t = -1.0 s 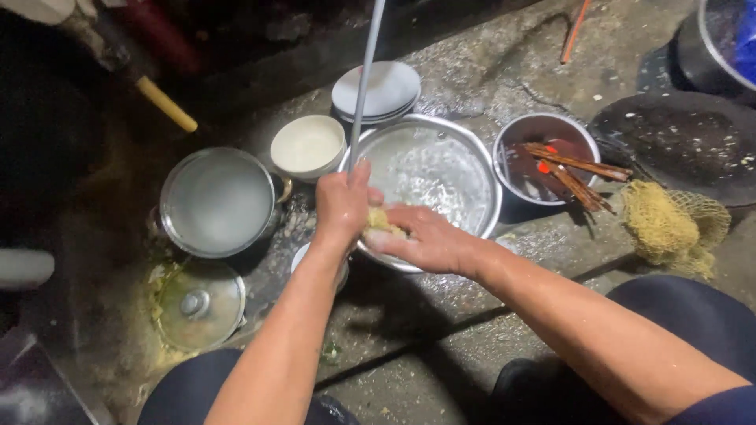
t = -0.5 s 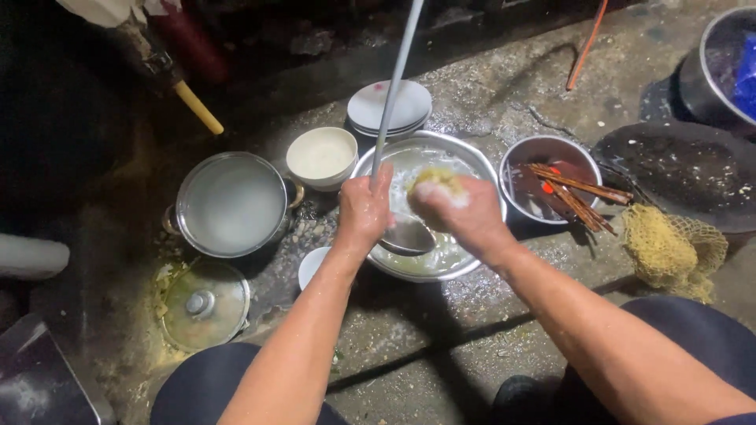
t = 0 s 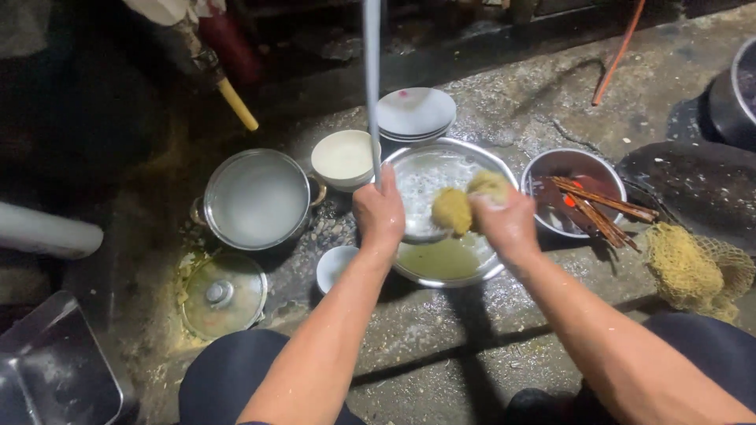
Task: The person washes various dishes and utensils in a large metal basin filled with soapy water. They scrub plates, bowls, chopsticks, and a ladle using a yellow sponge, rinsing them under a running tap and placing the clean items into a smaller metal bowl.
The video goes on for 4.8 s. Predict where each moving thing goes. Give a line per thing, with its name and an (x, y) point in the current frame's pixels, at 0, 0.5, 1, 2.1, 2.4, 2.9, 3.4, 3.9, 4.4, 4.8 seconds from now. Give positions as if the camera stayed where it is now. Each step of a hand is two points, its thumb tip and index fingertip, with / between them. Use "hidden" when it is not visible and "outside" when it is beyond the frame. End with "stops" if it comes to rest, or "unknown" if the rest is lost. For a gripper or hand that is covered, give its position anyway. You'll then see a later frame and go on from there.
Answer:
long-handled metal ladle: (377, 153) (380, 190) (403, 171) (403, 199) (436, 195) (429, 175) (369, 141) (359, 209) (452, 183) (440, 176)
yellow mesh sponge: (470, 199) (457, 189) (459, 188) (516, 133) (542, 113) (468, 137) (425, 165) (371, 194) (389, 209) (391, 211)
left hand: (390, 171)/(399, 201) (415, 181)/(411, 202) (450, 195)/(446, 190) (453, 188)/(467, 175) (451, 177)/(436, 191) (401, 145)/(424, 165) (304, 113)/(344, 122) (298, 132)/(338, 167) (373, 196)/(385, 218) (386, 230)/(390, 240)
right hand: (469, 199)/(476, 196) (451, 203)/(455, 183) (449, 203)/(458, 191) (494, 132)/(498, 134) (518, 118)/(523, 127) (433, 146)/(449, 131) (403, 163)/(408, 164) (365, 214)/(360, 194) (390, 227)/(384, 196) (388, 227)/(385, 201)

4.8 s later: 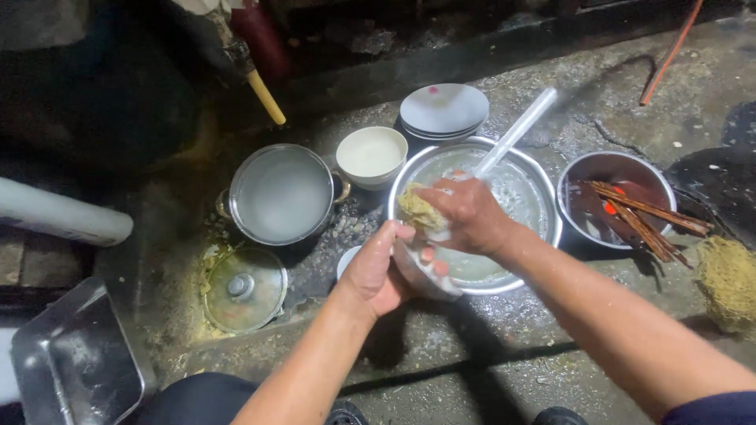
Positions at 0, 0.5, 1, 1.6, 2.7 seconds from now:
long-handled metal ladle: (476, 175) (424, 249) (425, 239) (372, 230) (416, 227)
yellow mesh sponge: (422, 210) (433, 216) (471, 195) (561, 148) (539, 315)
left hand: (415, 229)/(419, 240) (426, 268)/(425, 252) (403, 264)/(412, 254) (365, 244)/(368, 232) (397, 249)/(409, 244)
right hand: (416, 226)/(415, 199) (424, 237)/(428, 213) (456, 211)/(463, 197) (542, 167)/(561, 152) (484, 254)/(464, 218)

